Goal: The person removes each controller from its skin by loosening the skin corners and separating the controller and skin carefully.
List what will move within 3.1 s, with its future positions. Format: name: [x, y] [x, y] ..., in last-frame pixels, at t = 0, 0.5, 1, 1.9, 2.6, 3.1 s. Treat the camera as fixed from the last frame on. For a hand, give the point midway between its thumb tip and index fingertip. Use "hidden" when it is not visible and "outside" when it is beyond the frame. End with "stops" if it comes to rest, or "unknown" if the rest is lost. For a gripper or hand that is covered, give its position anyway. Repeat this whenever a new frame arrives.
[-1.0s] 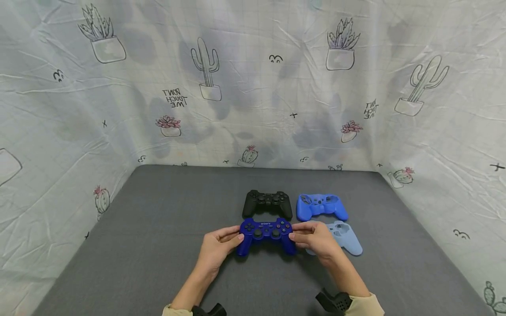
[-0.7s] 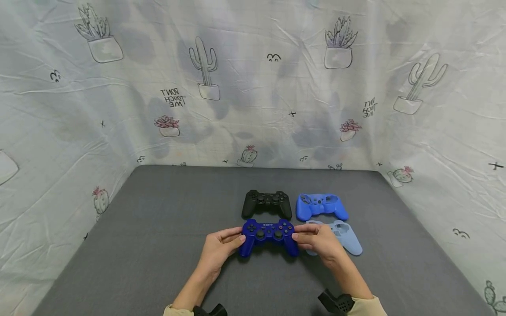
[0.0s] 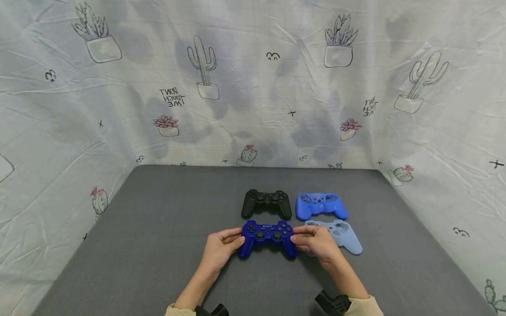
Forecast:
left hand: [240, 236] [241, 235] [240, 236] [240, 236] [238, 234] [232, 230]
right hand: [289, 237] [289, 236] [289, 237] [289, 237] [292, 234] [301, 224]

